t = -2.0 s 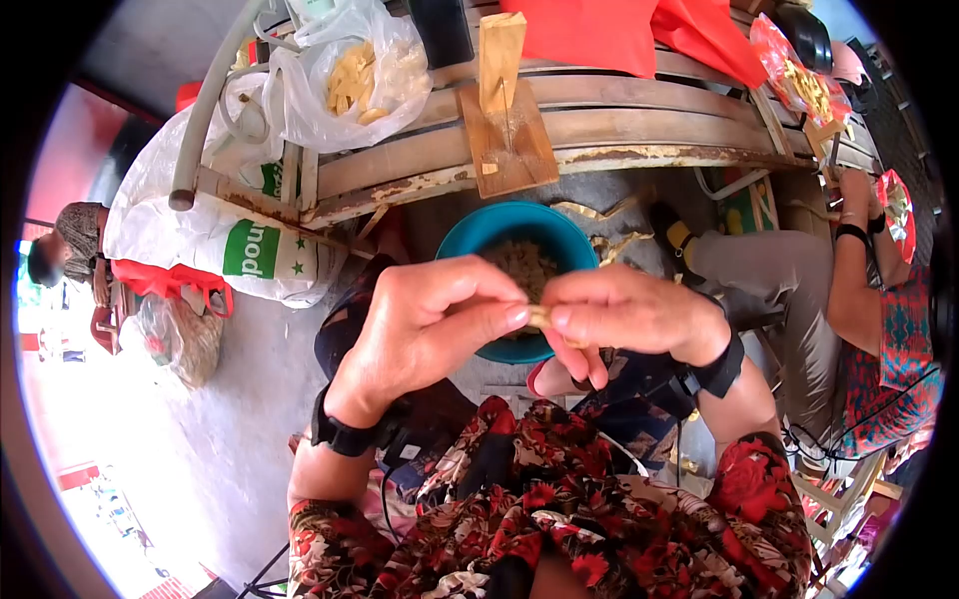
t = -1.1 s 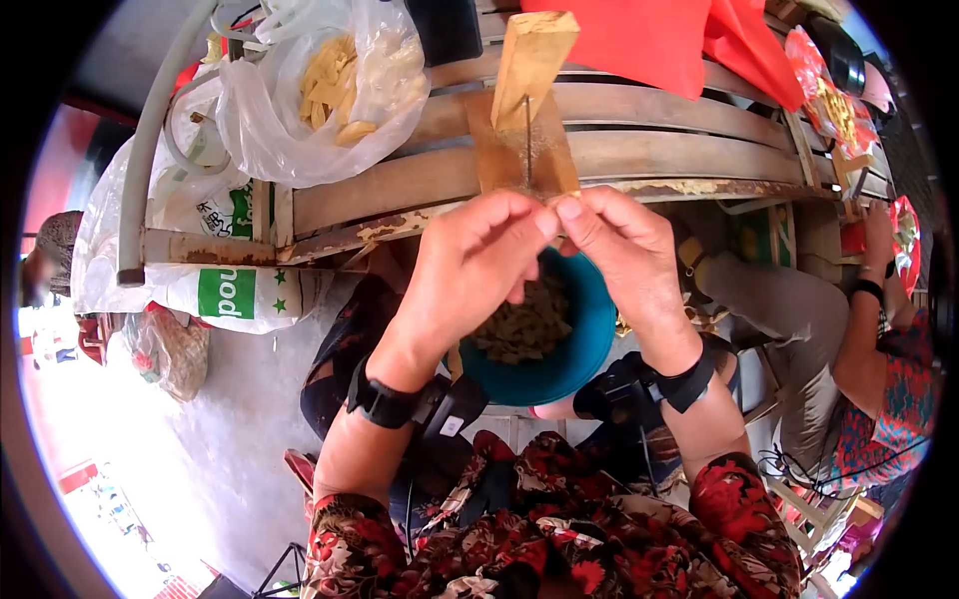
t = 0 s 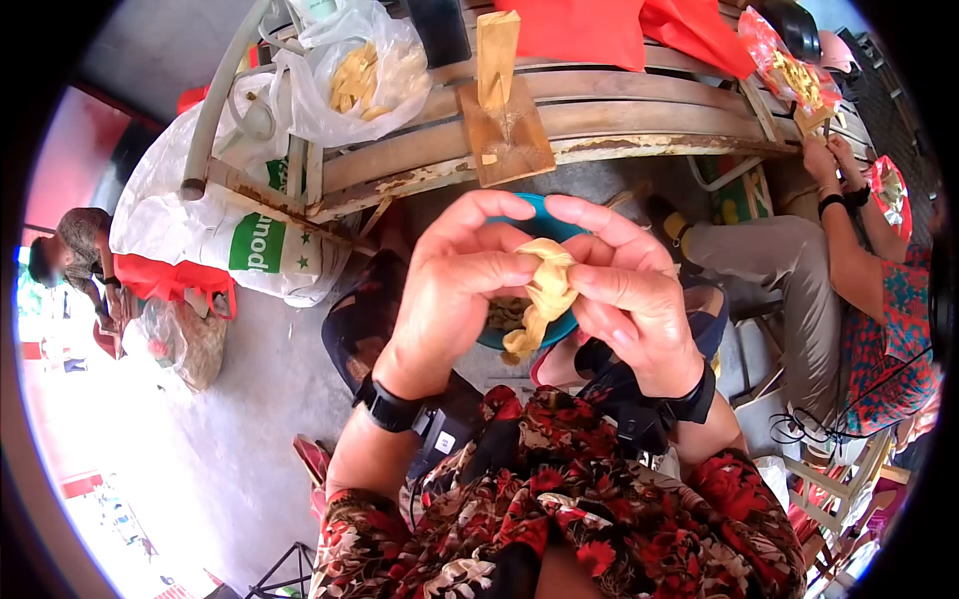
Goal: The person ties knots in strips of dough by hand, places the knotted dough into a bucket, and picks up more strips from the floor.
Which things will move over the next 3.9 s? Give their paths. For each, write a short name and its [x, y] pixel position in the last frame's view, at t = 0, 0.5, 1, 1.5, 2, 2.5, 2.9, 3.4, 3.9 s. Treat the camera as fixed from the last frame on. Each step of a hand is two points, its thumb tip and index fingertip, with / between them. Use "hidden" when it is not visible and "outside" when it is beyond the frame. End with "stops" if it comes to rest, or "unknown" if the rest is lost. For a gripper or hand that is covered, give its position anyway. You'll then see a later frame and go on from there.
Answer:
pale yellow dough strip: [548, 285] [550, 250] [563, 291] [521, 166] [503, 121] [538, 149] [504, 250] [536, 265] [534, 323]
left hand: [530, 258]/[530, 214] [555, 268]/[557, 282] [525, 273]/[522, 256] [498, 160]/[495, 147] [486, 119]/[474, 122] [494, 183]/[505, 172] [492, 240]/[504, 217] [541, 287]/[534, 247] [528, 304]/[549, 334]
right hand: [583, 271]/[558, 200] [575, 274]/[572, 314] [554, 256]/[544, 300] [531, 149]/[510, 187] [524, 116]/[534, 123] [592, 113]/[577, 127] [541, 224]/[539, 244] [552, 283]/[561, 220] [579, 297]/[583, 239]

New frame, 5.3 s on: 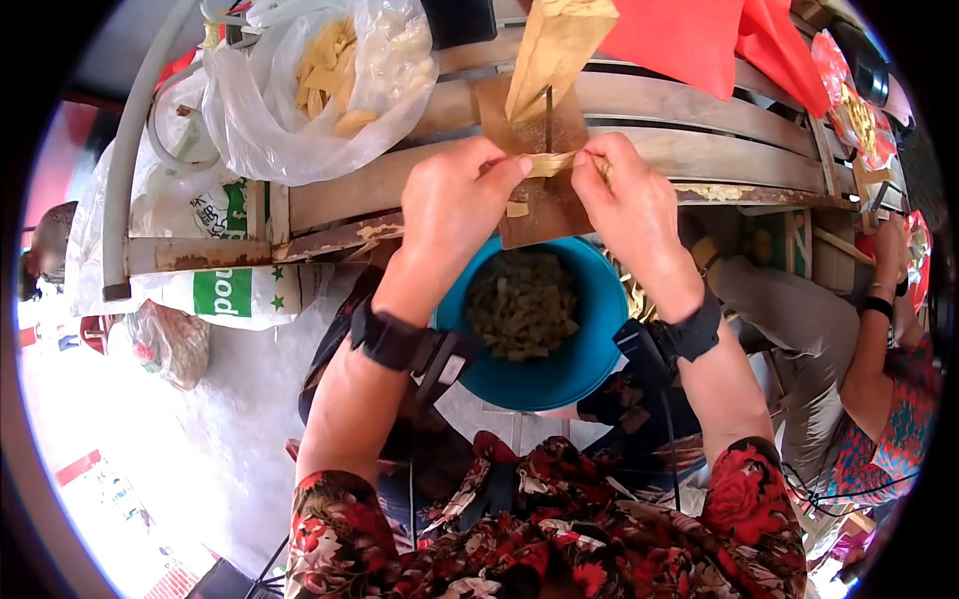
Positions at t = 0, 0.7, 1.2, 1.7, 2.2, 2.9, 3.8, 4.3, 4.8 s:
pale yellow dough strip: [548, 163] [593, 412] [569, 503] [585, 493] [577, 498] [595, 578] [594, 460] [555, 498] [523, 534]
left hand: [525, 167]/[503, 171] [517, 463]/[535, 446] [549, 510]/[556, 501] [577, 503]/[583, 477] [572, 517]/[579, 507] [551, 568]/[557, 555] [574, 508]/[602, 492] [528, 502]/[539, 486] [519, 536]/[518, 520]
right hand: [585, 161]/[594, 155] [742, 341]/[690, 341] [620, 470]/[593, 474] [600, 501]/[628, 446] [634, 508]/[649, 463] [600, 568]/[550, 571] [604, 471]/[581, 454] [546, 520]/[534, 503] [523, 547]/[541, 528]

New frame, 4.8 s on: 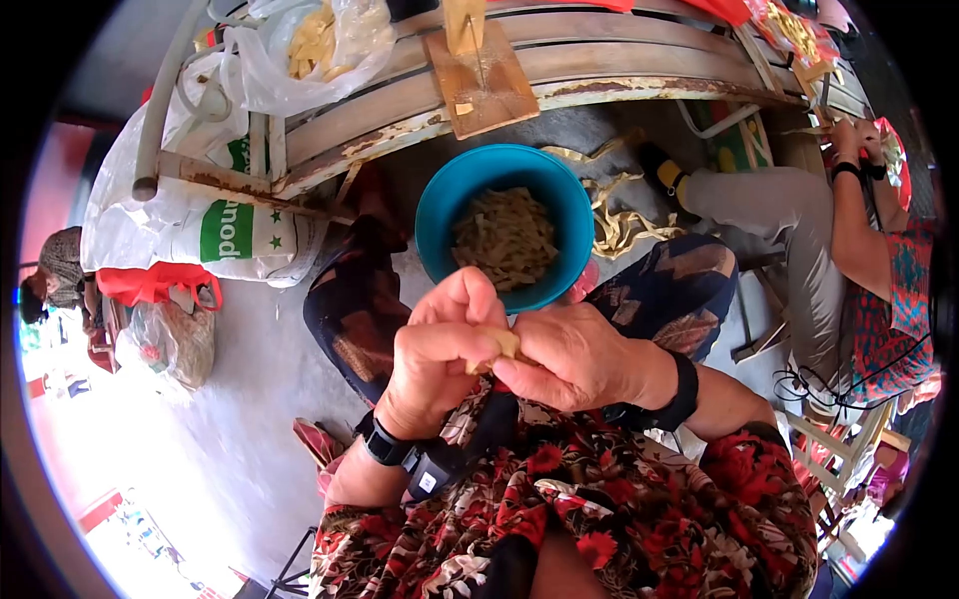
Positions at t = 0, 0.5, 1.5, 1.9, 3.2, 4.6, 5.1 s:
pale yellow dough strip: [494, 347] [502, 305] [506, 140] [473, 76] hidden hidden hidden
pale yellow dough strip: hidden hidden hidden hidden [601, 200] [556, 118] [630, 235]
left hand: [488, 343]/[480, 309] [483, 311]/[482, 317] [482, 150]/[483, 162] [461, 77]/[453, 86] [500, 217]/[497, 215] [60, 219]/[65, 238] [693, 172]/[660, 136]
right hand: [500, 373]/[519, 356] [512, 333]/[537, 315] [534, 138]/[548, 151] [507, 72]/[519, 78] [622, 223]/[614, 214] [751, 164]/[741, 176] [690, 157]/[669, 189]

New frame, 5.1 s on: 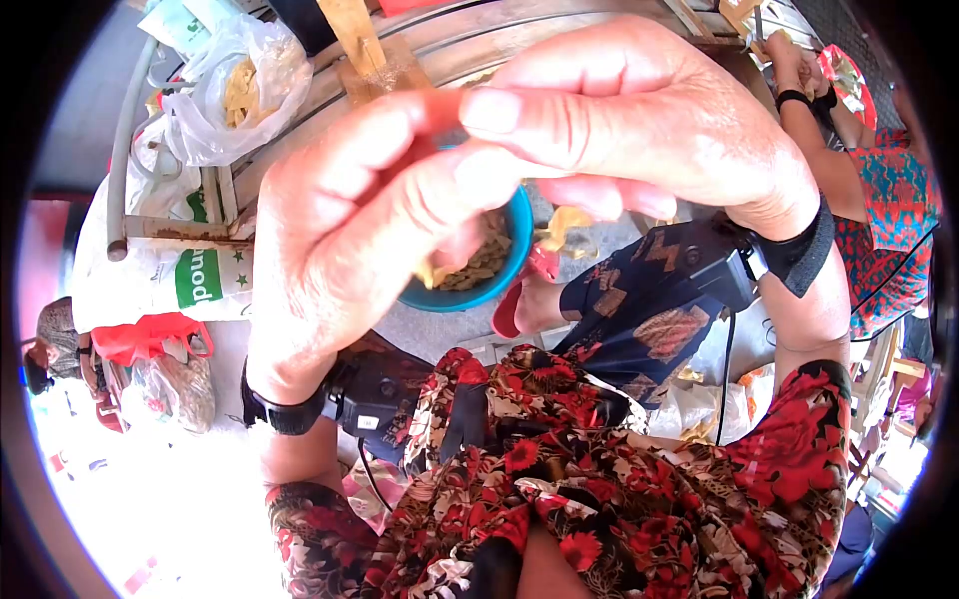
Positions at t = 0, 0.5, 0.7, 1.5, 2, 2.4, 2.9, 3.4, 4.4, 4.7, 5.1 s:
pale yellow dough strip: [429, 273] [417, 222] [384, 240] [383, 222] [374, 227] [401, 221] [406, 222] [409, 219] [403, 213] stops
long pale yellow dough strip: [581, 197] [581, 197] [581, 197] [581, 197] [581, 197] [581, 197] [581, 197] [584, 198] [622, 132] [513, 232] [394, 256]
left hand: [490, 160]/[488, 116] [258, 232]/[238, 214] [568, 313]/[567, 251] [477, 335]/[485, 323] [441, 312]/[450, 298] [418, 279]/[430, 265] [449, 267]/[456, 257] [450, 256]/[454, 249] [322, 184]/[328, 158] [174, 291]/[189, 284] [221, 348]/[208, 302]
right hand: [477, 141]/[498, 187] [638, 207]/[635, 219] [552, 326]/[559, 311] [565, 312]/[561, 317] [528, 220]/[519, 232] [671, 138]/[652, 136] [630, 239]/[628, 240] [627, 225]/[631, 224] [897, 131]/[885, 96] unknown

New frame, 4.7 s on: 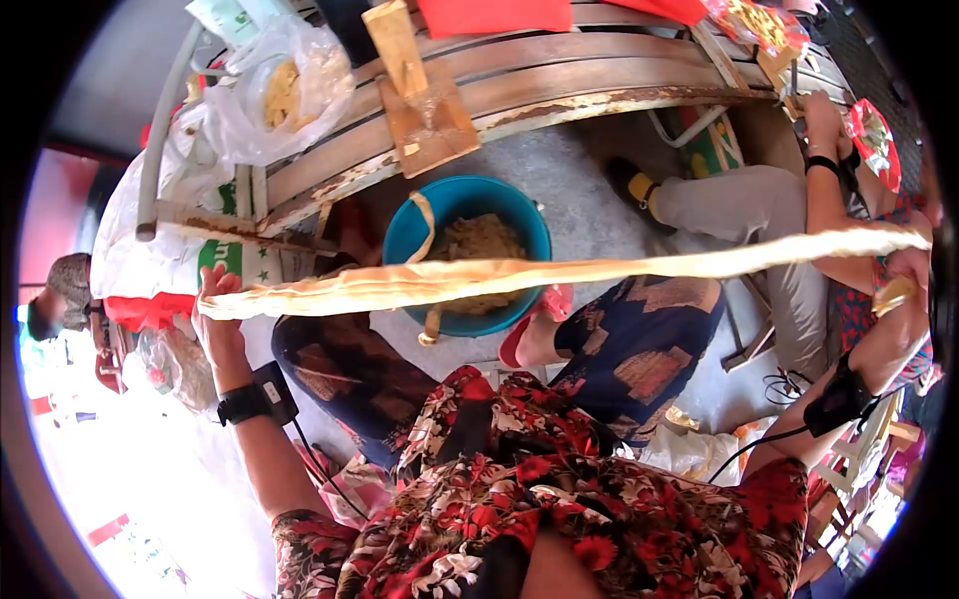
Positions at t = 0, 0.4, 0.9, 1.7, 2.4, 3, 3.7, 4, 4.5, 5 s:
long pale yellow dough strip: [524, 274] [416, 280] [479, 314] [448, 362] [452, 368] [450, 309] [448, 295] [415, 218] [400, 126] [422, 224]
left hand: [199, 274]/[214, 269] [241, 336]/[234, 293] [397, 328]/[406, 309] [416, 365]/[415, 340] [420, 372]/[452, 383] [374, 356]/[377, 353] [404, 291]/[399, 265] [367, 211]/[363, 206] [378, 120]/[376, 131] [376, 181]/[400, 192]
right hand: [922, 226]/[915, 185] [696, 233]/[659, 190] [540, 319]/[527, 305] [447, 341]/[452, 353] [451, 369]/[438, 292] [508, 293]/[485, 311] [429, 275]/[439, 316] [433, 208]/[462, 233] [452, 104]/[474, 112] [408, 172]/[403, 182]

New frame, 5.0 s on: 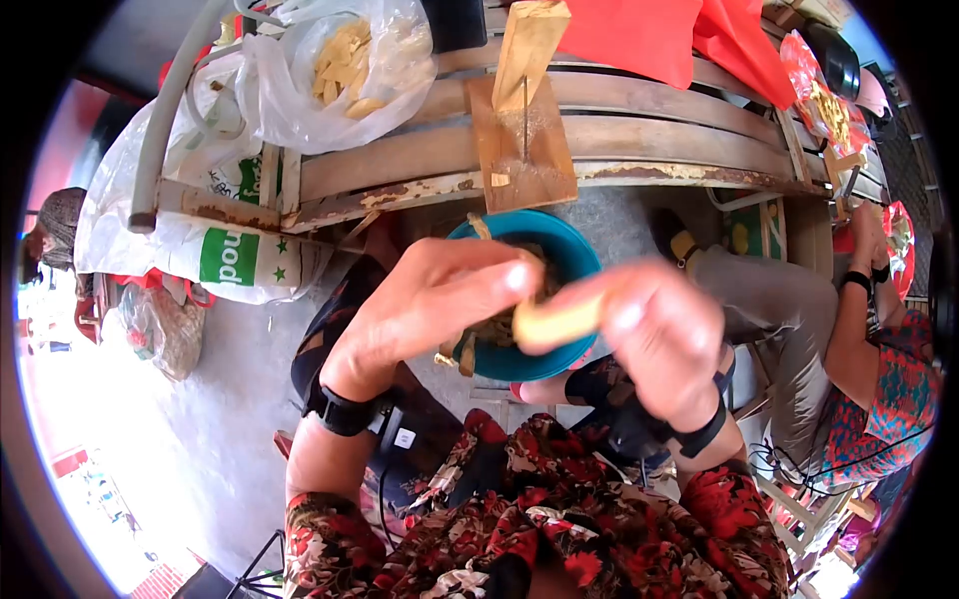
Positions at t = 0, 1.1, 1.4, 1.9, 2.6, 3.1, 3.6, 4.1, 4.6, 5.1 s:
long pale yellow dough strip: [551, 322] [560, 322] [563, 323] [529, 247] [546, 184] [512, 374] [536, 375] [544, 329] [581, 337] [526, 138]
left hand: [528, 274]/[527, 271] [568, 342]/[570, 352] [503, 343]/[504, 328] [492, 246]/[484, 240] [535, 214]/[538, 195] [516, 374]/[523, 335] [506, 328]/[512, 295] [559, 365]/[559, 327] [526, 302]/[524, 285] [504, 139]/[488, 145]
right hand: [613, 314]/[582, 305] [588, 354]/[596, 352] [630, 329]/[602, 351] [566, 252]/[579, 282] [603, 145]/[582, 164] [547, 326]/[535, 334] [582, 375]/[568, 291] [553, 353]/[554, 367] [548, 283]/[534, 325] [552, 135]/[561, 136]

